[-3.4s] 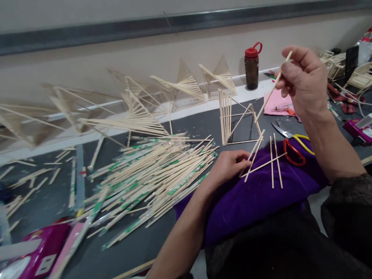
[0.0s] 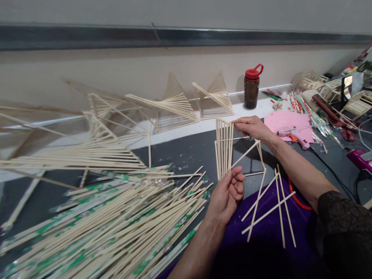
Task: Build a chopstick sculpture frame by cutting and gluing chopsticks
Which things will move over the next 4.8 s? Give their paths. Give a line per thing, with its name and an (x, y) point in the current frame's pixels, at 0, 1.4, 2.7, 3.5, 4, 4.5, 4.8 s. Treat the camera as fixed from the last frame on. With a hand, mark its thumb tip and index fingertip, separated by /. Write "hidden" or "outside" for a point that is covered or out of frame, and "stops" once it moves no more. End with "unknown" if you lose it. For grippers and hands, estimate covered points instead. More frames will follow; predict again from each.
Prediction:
bare wooden chopstick: (231, 146) (233, 147) (236, 149) (231, 200) (253, 212) (248, 214) (248, 217)
scissors with red and yellow handles: (295, 186) (295, 186) (295, 186) (295, 186) (298, 172) (297, 167) (324, 164)
left hand: (231, 171)/(240, 169) (234, 170)/(244, 171) (236, 174)/(246, 177) (214, 170)/(220, 180) (256, 191)/(254, 193) (251, 194)/(249, 191) (252, 195)/(250, 190)
right hand: (234, 127)/(230, 128) (234, 127)/(231, 125) (236, 127)/(234, 127) (264, 253)/(253, 242) (306, 186)/(308, 173) (311, 179)/(306, 156) (334, 181)/(322, 162)

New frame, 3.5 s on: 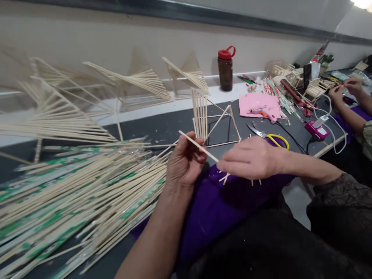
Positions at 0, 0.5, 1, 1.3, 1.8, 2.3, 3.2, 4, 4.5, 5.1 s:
bare wooden chopstick: (200, 147) (224, 165) (219, 167) (220, 169) (233, 160) (219, 149) (219, 146) (192, 140) (187, 143) hidden
scissors with red and yellow handles: (267, 138) (266, 142) (267, 140) (283, 129) (273, 100) (229, 139) (233, 146) (220, 141) (218, 141) (222, 142)
left hand: (186, 132)/(191, 137) (225, 148)/(224, 151) (220, 149)/(220, 150) (221, 150)/(221, 150) (237, 145)/(233, 143) (237, 144)/(234, 142) (232, 144)/(231, 151) (217, 139)/(216, 142) (213, 139)/(211, 143) (222, 139)/(220, 144)
right hand: (223, 169)/(218, 172) (270, 149)/(273, 142) (275, 145)/(272, 129) (287, 140)/(280, 128) (261, 124)/(259, 103) (235, 148)/(233, 117) (244, 135)/(239, 136) (259, 125)/(264, 127) (254, 137)/(248, 138) (237, 152)/(231, 131)

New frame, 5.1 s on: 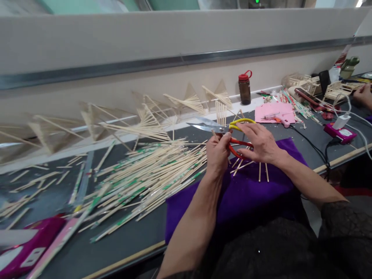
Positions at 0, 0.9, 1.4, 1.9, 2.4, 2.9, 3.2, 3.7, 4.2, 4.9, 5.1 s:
scissors with red and yellow handles: (228, 132) (249, 137) (247, 141) (248, 142) (249, 143) (248, 142) (248, 143) (250, 143) stops
left hand: (231, 133)/(230, 137) (230, 131)/(233, 136) (233, 135)/(230, 144) (234, 136)/(234, 143) (234, 140)/(236, 144) (236, 138)/(231, 138) (234, 139)/(231, 140) (237, 138)/(234, 146) (233, 136)/(230, 143) (238, 136)/(236, 149) (238, 136)/(236, 150)
right hand: (243, 145)/(238, 126) (249, 152)/(244, 131) (248, 156)/(239, 134) (247, 156)/(236, 134) (250, 149)/(239, 140) (252, 148)/(241, 137) (245, 156)/(239, 136) (246, 156)/(239, 138) (252, 148)/(243, 140) (248, 154)/(243, 137) (251, 151)/(243, 138)

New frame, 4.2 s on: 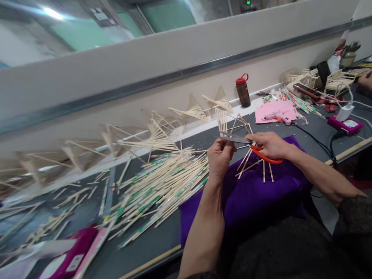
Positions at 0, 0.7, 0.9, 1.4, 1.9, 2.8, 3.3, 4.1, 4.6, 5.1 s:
left hand: (233, 139)/(232, 147) (238, 140)/(237, 152) (238, 140)/(238, 153) (238, 139)/(238, 147) (236, 140)/(236, 152) (235, 139)/(235, 147) (235, 141)/(236, 154) (236, 140)/(235, 147) (237, 141)/(237, 153) (237, 140)/(236, 148)
right hand: (254, 149)/(245, 143) (251, 156)/(244, 139) (253, 153)/(245, 141) (258, 147)/(247, 140) (252, 156)/(245, 138) (252, 152)/(245, 139) (251, 157)/(244, 140) (251, 153)/(245, 139) (250, 156)/(243, 140) (253, 151)/(245, 141)

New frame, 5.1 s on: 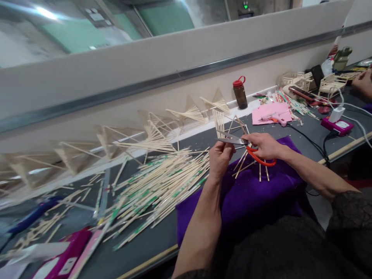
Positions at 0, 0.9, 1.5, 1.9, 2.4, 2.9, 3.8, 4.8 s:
left hand: (234, 141)/(232, 148) (236, 140)/(233, 156) (237, 141)/(233, 143) (235, 139)/(234, 147) (235, 139)/(235, 149) (237, 139)/(237, 148) (237, 141)/(237, 149) (236, 141)/(236, 144)

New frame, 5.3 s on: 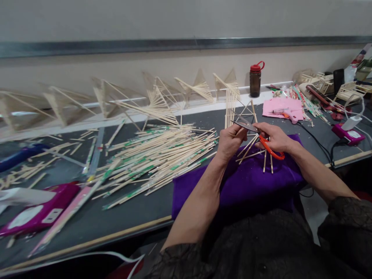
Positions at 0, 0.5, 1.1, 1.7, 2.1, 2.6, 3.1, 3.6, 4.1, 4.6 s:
bare wooden chopstick: hidden hidden (230, 142) (239, 134) (246, 133) (252, 85) (236, 109) (231, 112) (236, 111) (235, 110)
scissors with red and yellow handles: (259, 133) (261, 130) (285, 119) (284, 134) stops
left hand: (248, 128)/(247, 137) (250, 126)/(248, 131) (226, 115)/(226, 115) (235, 116)/(234, 115) (242, 119)/(244, 116) (231, 131)/(236, 130) (229, 126)/(236, 124) (234, 129)/(235, 126) (234, 132)/(236, 129) (236, 129)/(237, 127)
right hand: (256, 145)/(249, 129) (261, 136)/(254, 130) (282, 125)/(289, 114) (258, 134)/(256, 135) (245, 127)/(250, 132) (255, 72)/(254, 64) (236, 91)/(237, 91) (231, 96)/(232, 96) (236, 97)/(237, 97) (236, 97)/(237, 96)

